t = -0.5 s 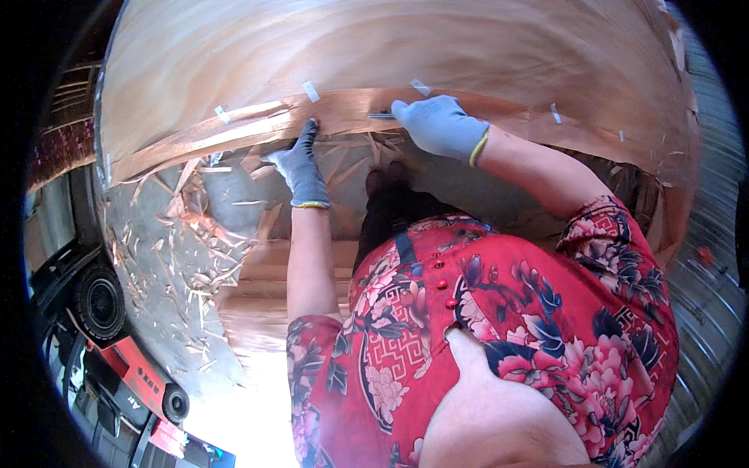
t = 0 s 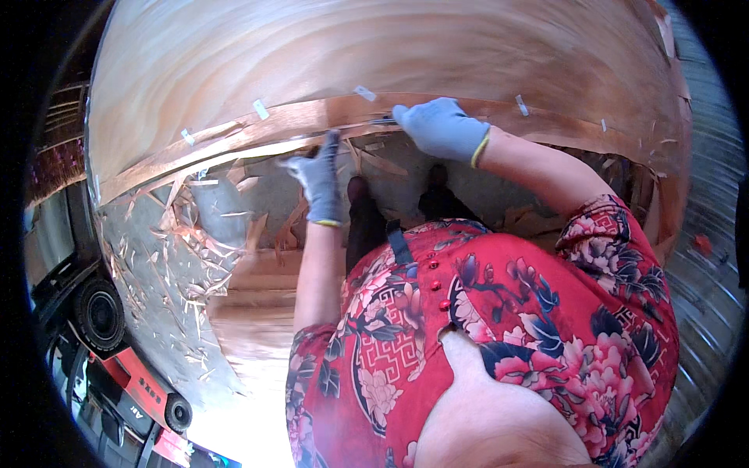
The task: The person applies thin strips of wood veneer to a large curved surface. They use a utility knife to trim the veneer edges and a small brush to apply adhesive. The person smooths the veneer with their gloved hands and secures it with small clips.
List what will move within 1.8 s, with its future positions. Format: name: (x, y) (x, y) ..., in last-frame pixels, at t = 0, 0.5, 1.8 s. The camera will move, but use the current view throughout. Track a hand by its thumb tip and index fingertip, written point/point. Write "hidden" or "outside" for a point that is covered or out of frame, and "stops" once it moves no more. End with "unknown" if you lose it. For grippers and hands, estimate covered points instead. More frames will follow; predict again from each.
metal utility knife: (384, 119) (410, 131) (515, 133)
thin veneer offcut strip: (240, 154) (263, 159) hidden
left hand: (324, 135)/(277, 155) (301, 142)/(271, 152) (378, 129)/(354, 145)
right hand: (417, 124)/(413, 119) (437, 139)/(434, 133) (534, 139)/(530, 134)

